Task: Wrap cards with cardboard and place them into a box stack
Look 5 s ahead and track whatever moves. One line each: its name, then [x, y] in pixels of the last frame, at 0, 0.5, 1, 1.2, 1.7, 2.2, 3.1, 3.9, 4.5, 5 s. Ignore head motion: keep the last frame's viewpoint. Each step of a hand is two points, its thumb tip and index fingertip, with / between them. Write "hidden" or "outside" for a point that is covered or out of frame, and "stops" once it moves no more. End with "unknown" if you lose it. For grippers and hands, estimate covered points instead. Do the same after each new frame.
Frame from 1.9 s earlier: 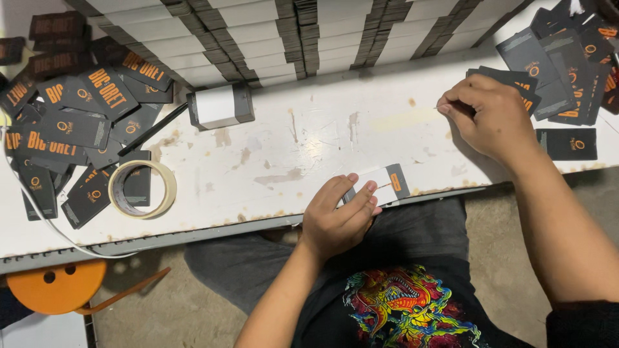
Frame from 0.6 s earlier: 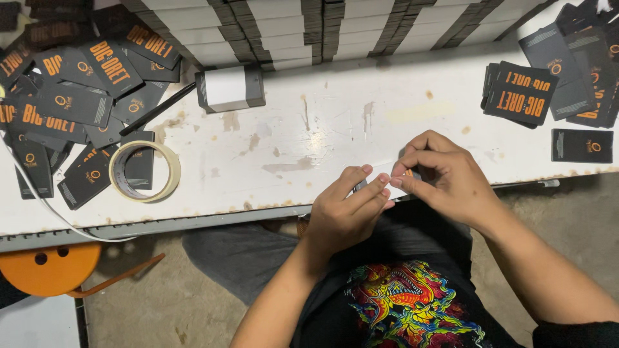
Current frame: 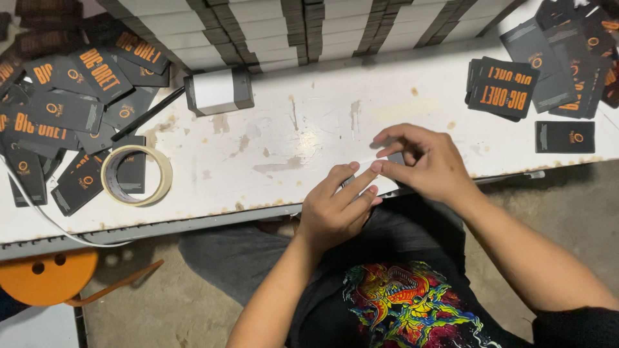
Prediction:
left hand: [380, 194]/[374, 192] [378, 193]/[373, 189] [379, 196]/[374, 188] [379, 195]/[374, 187] [379, 194]/[373, 189] [379, 194]/[372, 189] [377, 197]/[362, 171] [375, 192]/[350, 170] [376, 198]/[350, 167] [381, 199]/[356, 166]
right hand: [377, 167]/[378, 142] [450, 100]/[452, 97] [446, 98]/[438, 101] [445, 100]/[438, 102] [443, 99]/[436, 97] [441, 95]/[439, 98] [394, 189]/[391, 181] [367, 180]/[373, 158] [359, 178]/[364, 146] [364, 173]/[364, 149]

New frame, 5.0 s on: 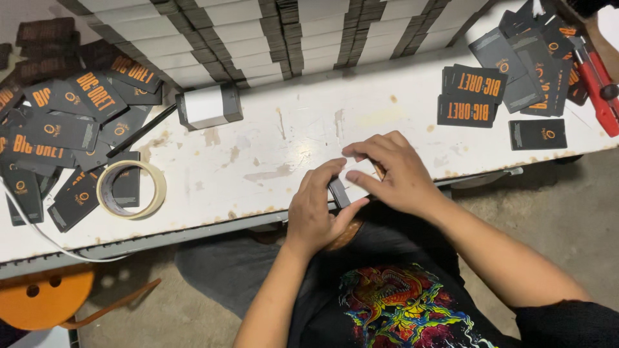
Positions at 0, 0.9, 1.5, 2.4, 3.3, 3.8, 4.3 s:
card bundle with white paper band: [356, 183] [361, 181] [358, 182] [358, 172] [353, 174] [358, 149] [368, 148]
left hand: [365, 199]/[339, 169] [344, 196]/[351, 162] [347, 195]/[349, 162] [309, 190]/[290, 138] [358, 186]/[353, 161] [372, 163]/[357, 136] [380, 161]/[373, 127]
right hand: [348, 176]/[347, 153] [358, 192]/[356, 160] [370, 163]/[353, 158] [453, 143]/[385, 105] [500, 98]/[474, 77] unknown

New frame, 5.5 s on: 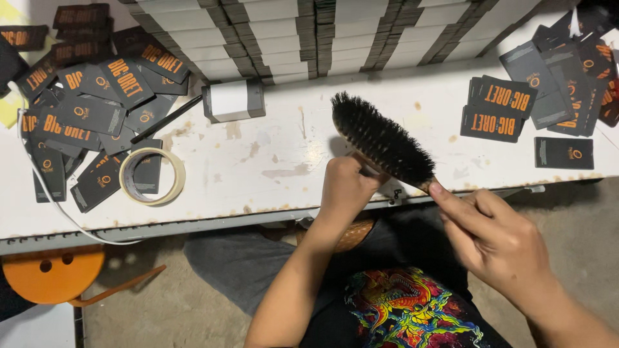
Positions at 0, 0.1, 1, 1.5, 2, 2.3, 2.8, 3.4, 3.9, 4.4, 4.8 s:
card bundle with white paper band: [370, 168] [373, 168] [369, 153] [358, 158] [357, 159] [353, 166] [364, 151] [363, 152] [366, 150] [369, 144] [366, 145]
wooden brush with black bristles: [389, 147] [392, 145] [463, 101] [442, 105] [404, 119] [378, 132] [351, 163] [349, 166] [424, 123] [452, 106] [412, 115]
left hand: [390, 172]/[385, 172] [390, 171]/[383, 171] [390, 155]/[375, 124] [356, 173]/[342, 155] [361, 172]/[343, 158] [359, 172]/[342, 160] [351, 176]/[339, 171] [348, 170]/[341, 177] [370, 160]/[354, 153] [373, 157]/[359, 134] [369, 159]/[360, 139]
right hand: [450, 213]/[440, 187] [453, 212]/[445, 187] [494, 182]/[496, 145] [478, 183]/[480, 152] [439, 191]/[436, 165] [428, 199]/[423, 175] [411, 217]/[401, 195] [406, 221]/[395, 200] [455, 195]/[450, 168] [481, 188]/[489, 162] [452, 192]/[448, 166]

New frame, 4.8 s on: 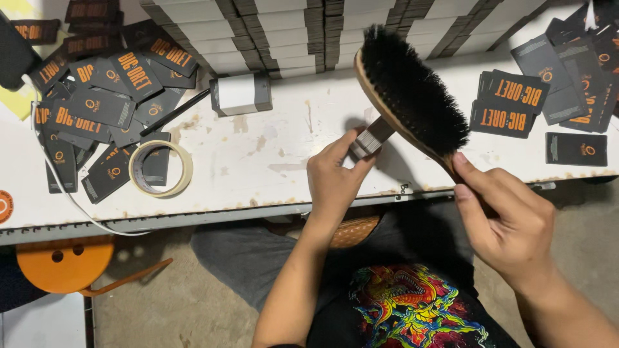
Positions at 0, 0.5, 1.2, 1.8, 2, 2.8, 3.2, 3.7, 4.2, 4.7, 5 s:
card bundle with white paper band: [372, 137] [362, 148] [367, 145] [365, 152] [376, 137] [378, 141] [383, 134] [373, 140] [373, 143] [383, 136] [374, 140]
wooden brush with black bristles: [419, 106] [383, 129] [436, 104] [391, 123] [439, 102] [450, 104] [471, 100] [412, 125] [408, 128] [456, 101] [455, 106]
left hand: [375, 152]/[366, 132] [371, 155]/[363, 152] [369, 157]/[357, 136] [378, 159]/[357, 138] [380, 150]/[375, 134] [383, 150]/[375, 124] [388, 152]/[380, 124] [382, 153]/[377, 137] [382, 154]/[379, 135] [380, 154]/[379, 124] [374, 157]/[369, 127]
right hand: [458, 185]/[455, 158] [443, 196]/[438, 173] [477, 177]/[479, 154] [442, 183]/[436, 162] [469, 179]/[469, 155] [463, 189]/[464, 162] [493, 191]/[504, 166] [453, 203]/[453, 179] [466, 205]/[461, 180] [495, 189]/[498, 165] [495, 184]/[497, 163]

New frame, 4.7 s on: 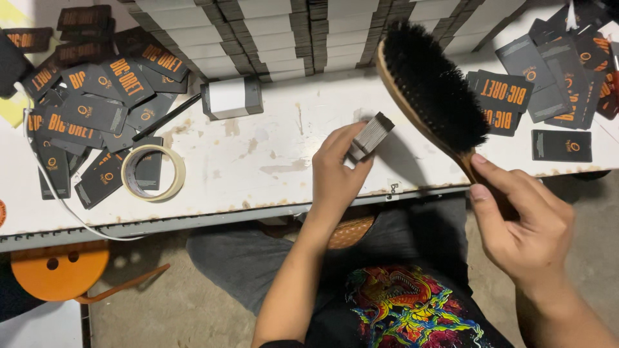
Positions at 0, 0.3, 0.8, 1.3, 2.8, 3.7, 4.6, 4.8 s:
card bundle with white paper band: [370, 136] [362, 140] [354, 145] [365, 125] [344, 148] [320, 185] [331, 156] [329, 160]
wooden brush with black bristles: [438, 101] [438, 105] [393, 118] [371, 152] [428, 107] [338, 163] [356, 126] [355, 133]
left hand: [369, 154]/[366, 124] [363, 157]/[357, 128] [362, 153]/[352, 132] [353, 152]/[330, 127] [355, 158]/[335, 142] [332, 167]/[318, 177] [339, 167]/[325, 152] [333, 171]/[324, 160]
right hand: [478, 185]/[480, 161] [479, 180]/[480, 160] [441, 179]/[436, 160] [424, 205]/[417, 185] [468, 184]/[470, 163] [409, 224]/[399, 197] [411, 186]/[403, 163] [408, 195]/[401, 176]

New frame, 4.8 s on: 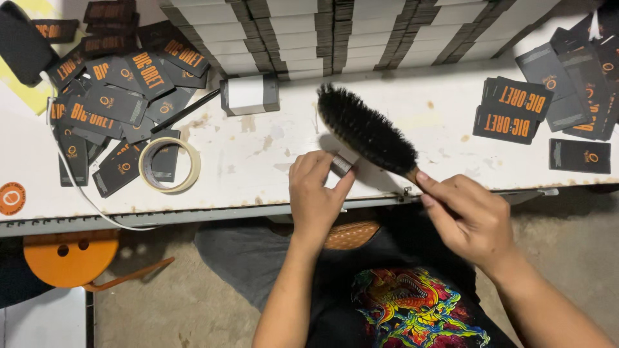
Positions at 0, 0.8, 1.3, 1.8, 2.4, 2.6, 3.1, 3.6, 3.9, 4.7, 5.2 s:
card bundle with white paper band: [345, 160] [339, 141] [332, 160] [293, 144] [233, 78] [236, 80] stops
wooden brush with black bristles: [372, 135] [425, 116] [427, 110] stops
left hand: [348, 172]/[340, 160] [325, 156]/[321, 147] [301, 157]/[313, 151] [292, 164]/[272, 126] [220, 109]/[196, 85] [224, 111]/[205, 91] [229, 110]/[213, 98] [227, 104]/[217, 99] [227, 105]/[218, 101] [230, 102]/[218, 96] [229, 103]/[214, 96]
right hand: [424, 198]/[419, 179] [470, 160]/[468, 142] [333, 178]/[328, 133] [306, 160]/[300, 123] [264, 96]/[255, 65] [262, 101]/[257, 68] [264, 96]/[257, 69] [266, 95]/[268, 61] [268, 91]/[268, 70] [268, 92]/[265, 82] [268, 90]/[268, 82]

